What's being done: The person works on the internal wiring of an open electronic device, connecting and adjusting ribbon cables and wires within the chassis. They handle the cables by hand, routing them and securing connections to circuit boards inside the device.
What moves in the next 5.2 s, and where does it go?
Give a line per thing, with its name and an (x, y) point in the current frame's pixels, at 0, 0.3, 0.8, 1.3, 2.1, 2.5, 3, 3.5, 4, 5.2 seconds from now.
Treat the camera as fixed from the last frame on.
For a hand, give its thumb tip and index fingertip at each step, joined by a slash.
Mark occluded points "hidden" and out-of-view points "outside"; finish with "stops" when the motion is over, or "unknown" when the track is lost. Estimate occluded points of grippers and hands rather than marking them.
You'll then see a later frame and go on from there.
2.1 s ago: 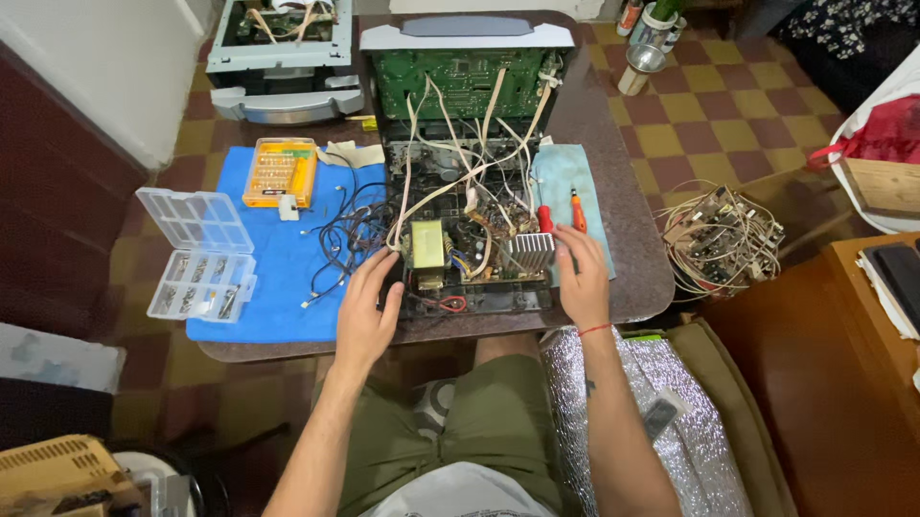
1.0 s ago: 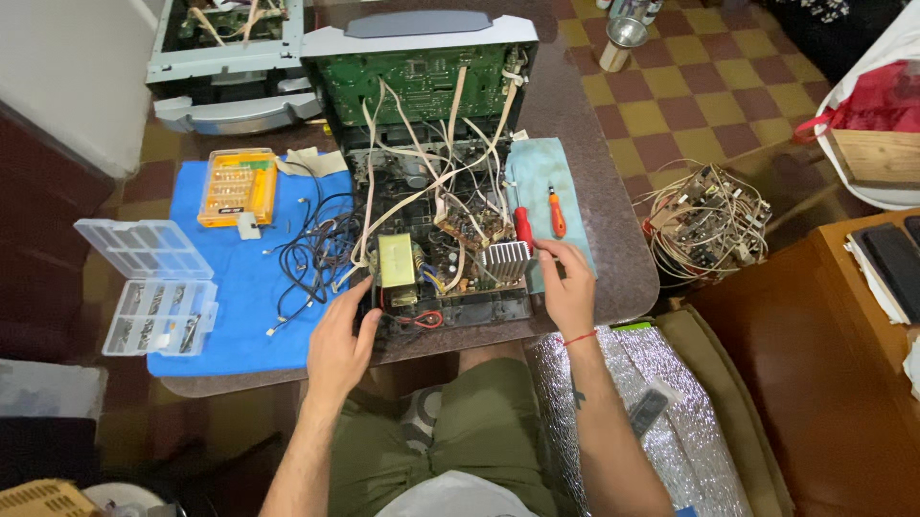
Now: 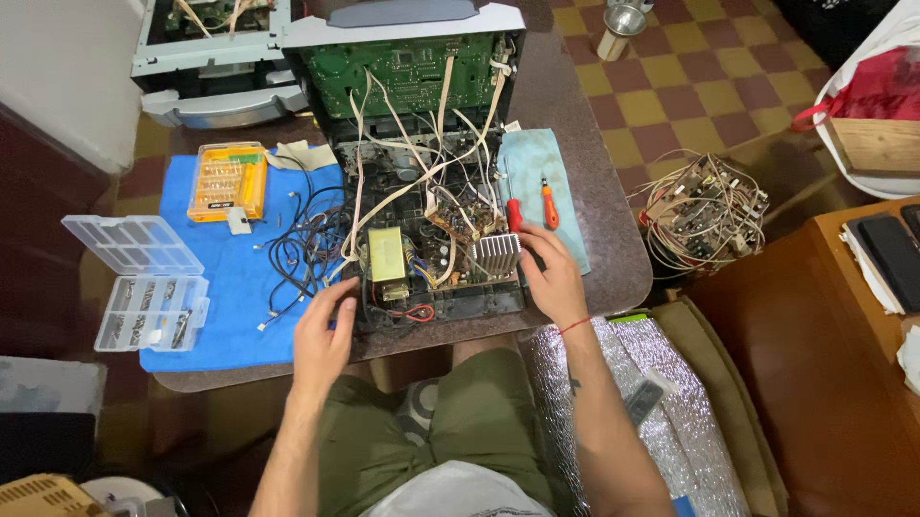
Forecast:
left hand: (349, 300)/(357, 281) (348, 293)/(359, 276) (365, 307)/(356, 283) (355, 301)/(357, 274) (422, 217)/(434, 201) (471, 109)/(481, 96) (492, 62)/(485, 47) (500, 68)/(495, 44) (497, 67)/(496, 46) (500, 60)/(497, 49)
right hand: (523, 252)/(515, 236) (521, 249)/(510, 230) (520, 232)/(506, 216) (522, 240)/(507, 227) (524, 129)/(525, 120) (503, 61)/(514, 51) (519, 39)/(521, 36) (518, 52)/(524, 44) stops

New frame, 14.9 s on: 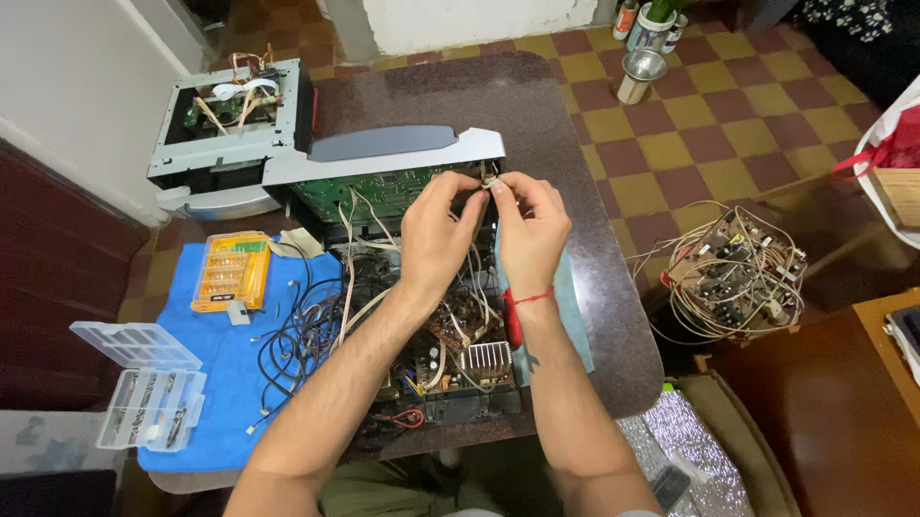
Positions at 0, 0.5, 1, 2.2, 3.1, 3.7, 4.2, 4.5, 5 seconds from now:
left hand: (482, 194)/(476, 186) (483, 194)/(483, 189) (480, 190)/(479, 175) (491, 164)/(483, 122) (482, 173)/(482, 124) stops
right hand: (496, 186)/(500, 180) (494, 195)/(497, 180) (488, 195)/(494, 176) (483, 197)/(502, 155) (500, 201)/(511, 158) (509, 202)/(498, 180) (503, 205)/(494, 181) stops

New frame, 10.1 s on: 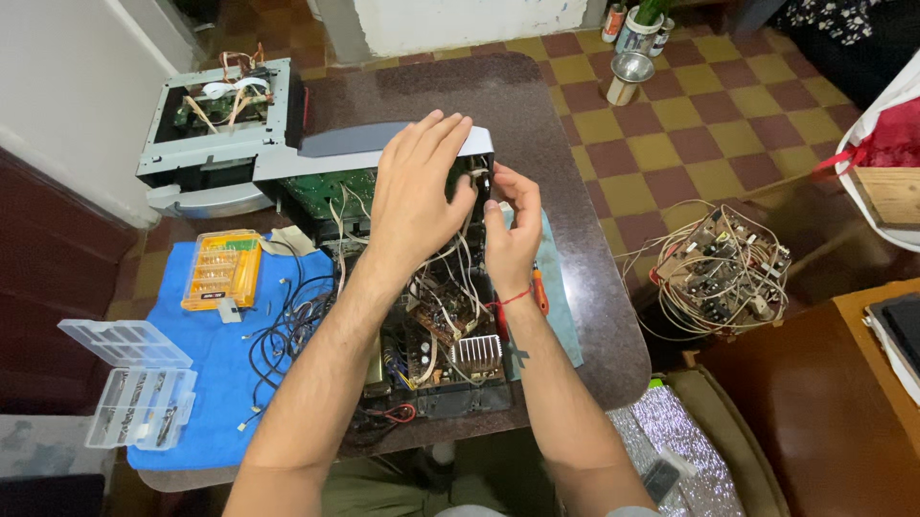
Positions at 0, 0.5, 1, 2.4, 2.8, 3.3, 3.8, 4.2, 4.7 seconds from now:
left hand: (469, 177)/(469, 122) (462, 179)/(468, 121) (471, 174)/(469, 124) (373, 327)/(382, 306) (388, 330)/(403, 315) (391, 308)/(408, 291) (410, 287)/(414, 275) (443, 301)/(451, 288) (424, 301)/(424, 299)
right hand: (489, 202)/(497, 177) (491, 202)/(498, 178) (481, 199)/(508, 170) (493, 195)/(503, 173) (490, 199)/(507, 174) (499, 202)/(499, 186) (499, 195)/(495, 183) (517, 191)/(505, 186) (472, 264)/(471, 258)

